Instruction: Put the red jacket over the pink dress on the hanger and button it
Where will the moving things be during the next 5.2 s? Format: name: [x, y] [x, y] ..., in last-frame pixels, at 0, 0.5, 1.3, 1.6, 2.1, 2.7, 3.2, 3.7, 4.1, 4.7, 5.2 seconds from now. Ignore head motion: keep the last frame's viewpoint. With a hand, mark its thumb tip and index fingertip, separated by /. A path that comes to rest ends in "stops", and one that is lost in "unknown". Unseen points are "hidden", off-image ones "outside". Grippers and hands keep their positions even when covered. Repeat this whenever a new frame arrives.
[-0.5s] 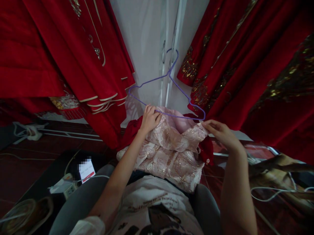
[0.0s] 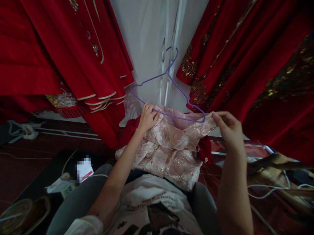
red jacket with pearl buttons: [130, 132] [130, 132] [130, 132] [130, 132] [130, 132] [130, 132] [130, 132] [132, 130] [130, 121] [135, 108] [149, 100]
pink brocade dress: [166, 149] [165, 149] [167, 148] [163, 145] [162, 145] [163, 145] [162, 144] [164, 139] [163, 139] [163, 141] [167, 142]
purple hanger: [167, 72] [166, 72] [173, 73] [177, 72] [177, 72] [178, 71] [177, 71] [176, 71] [175, 72] [173, 70] [172, 73]
left hand: [159, 114]/[158, 116] [155, 112]/[155, 114] [171, 116]/[171, 117] [129, 98]/[132, 100] [132, 93]/[135, 94] [128, 99]/[129, 100] [141, 86]/[142, 85] [137, 121]/[137, 114] [129, 100]/[130, 103] [152, 74]/[153, 77] [156, 115]/[158, 112]
right hand: [214, 115]/[212, 114] [224, 117]/[223, 116] [201, 94]/[199, 93] [207, 92]/[207, 94] [207, 92]/[209, 94] [207, 91]/[209, 94] [202, 93]/[204, 96] [200, 95]/[202, 97] [197, 92]/[200, 97] [200, 90]/[203, 97] [186, 91]/[191, 97]

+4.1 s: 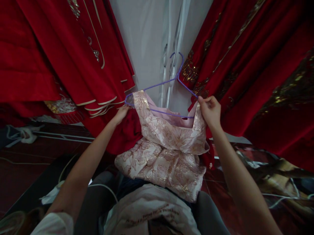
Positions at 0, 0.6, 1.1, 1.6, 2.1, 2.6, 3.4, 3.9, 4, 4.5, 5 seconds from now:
red jacket with pearl buttons: [130, 127] [138, 120] [151, 107] [148, 111] [158, 115] [158, 112] [161, 116] [162, 117] [163, 117] [171, 119] [176, 124]
pink brocade dress: [167, 150] [168, 155] [173, 157] stops
left hand: [130, 106]/[131, 108] [155, 81]/[155, 83] [157, 122]/[159, 118] [175, 117]/[173, 115] [158, 89]/[155, 86] [156, 91]/[153, 88] [157, 94]/[155, 90] [156, 93]/[155, 92] [155, 92]/[154, 94] [167, 105]/[157, 94] [164, 112]/[160, 104]
right hand: [200, 98]/[203, 104] [205, 98]/[208, 104] [189, 97]/[194, 103] [175, 99]/[175, 99] [182, 97]/[186, 90] [228, 99]/[226, 93] [187, 113]/[191, 98] [201, 110]/[203, 105] [198, 110]/[198, 106] [174, 115]/[176, 111] [176, 119]/[180, 111]

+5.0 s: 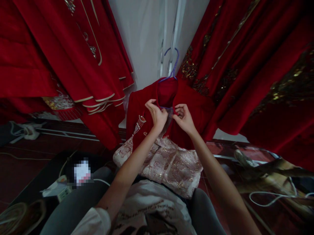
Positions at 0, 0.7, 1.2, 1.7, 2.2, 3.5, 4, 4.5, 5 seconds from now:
red jacket with pearl buttons: [172, 121] [168, 120] [167, 120] [168, 120] [169, 120] [167, 118] stops
left hand: [161, 109]/[156, 101] [165, 115]/[162, 109] [164, 116]/[166, 113] [163, 117]/[166, 114] [168, 114]/[167, 115] [147, 120]/[144, 117] [147, 117]/[147, 118] stops
right hand: [173, 115]/[177, 108] [169, 115]/[171, 109] [170, 115]/[171, 111] [170, 113]/[170, 108] [170, 113]/[170, 107] [191, 118]/[192, 116] [156, 123]/[157, 119] [151, 118]/[152, 116] [151, 117]/[151, 115]

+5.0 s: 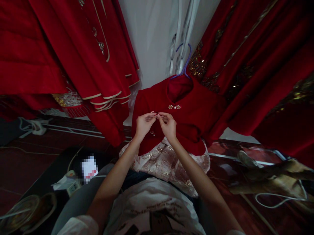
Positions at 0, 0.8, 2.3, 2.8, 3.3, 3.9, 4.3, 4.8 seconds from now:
red jacket with pearl buttons: [177, 116] [175, 117] [176, 117] [170, 117] [170, 117] [174, 118] stops
left hand: [156, 117]/[156, 114] [154, 136]/[152, 135] [152, 137]/[153, 135] [103, 155]/[99, 157] unknown
right hand: [160, 115]/[159, 114] [170, 139]/[170, 135] [160, 136]/[158, 133] [167, 138]/[163, 133] [169, 136]/[166, 131] [175, 135]/[172, 129] [172, 136]/[169, 132] [173, 136]/[170, 132]

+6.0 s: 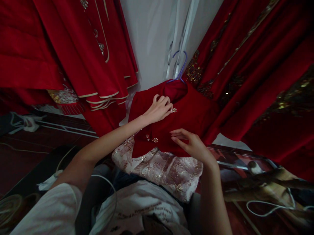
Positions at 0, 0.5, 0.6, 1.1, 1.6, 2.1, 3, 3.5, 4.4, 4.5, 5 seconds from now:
red jacket with pearl buttons: [172, 121] [170, 121] [168, 122] [174, 95] [139, 125] stops
pink brocade dress: [162, 170] [162, 170] [162, 170] [162, 170] [166, 150] [165, 150] [162, 153] [165, 154] [168, 152] [170, 151] [166, 154]
left hand: [171, 112]/[172, 108] [168, 104]/[170, 99] [163, 103]/[165, 93] [134, 86]/[135, 79] [142, 95]/[146, 95] [143, 94]/[144, 94] [153, 118]/[154, 117] [162, 118]/[163, 118] [176, 124]/[176, 123] [179, 124]/[178, 123] [159, 121]/[159, 120]
right hand: [173, 138]/[171, 134] [169, 105]/[175, 90] [162, 103]/[175, 90] [201, 105]/[211, 100] [218, 95]/[217, 102] [210, 103]/[210, 101] [193, 131]/[193, 134] [200, 129]/[199, 129] [238, 106]/[239, 103] [224, 98]/[224, 97] [201, 104]/[200, 110]

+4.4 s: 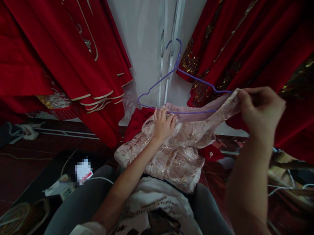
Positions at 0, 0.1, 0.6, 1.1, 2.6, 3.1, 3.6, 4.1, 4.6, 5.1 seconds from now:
red jacket with pearl buttons: [137, 123] [137, 123] [137, 123] [137, 123] hidden [123, 118] [131, 113] [145, 108] [151, 110] [162, 93]
pink brocade dress: [169, 147] [171, 147] [166, 149] [164, 146] [165, 143] [164, 144] [166, 145] [169, 146] stops
left hand: [175, 118]/[174, 118] [177, 118]/[176, 118] [157, 117]/[157, 116] [120, 98]/[121, 100] unknown
right hand: [237, 94]/[238, 91] [222, 88]/[222, 86] [199, 95]/[198, 102] [206, 92]/[205, 99] [202, 93]/[202, 102] [201, 93]/[202, 100] [203, 92]/[205, 98] [190, 85]/[193, 94] [184, 83]/[187, 88] [203, 87]/[202, 81]

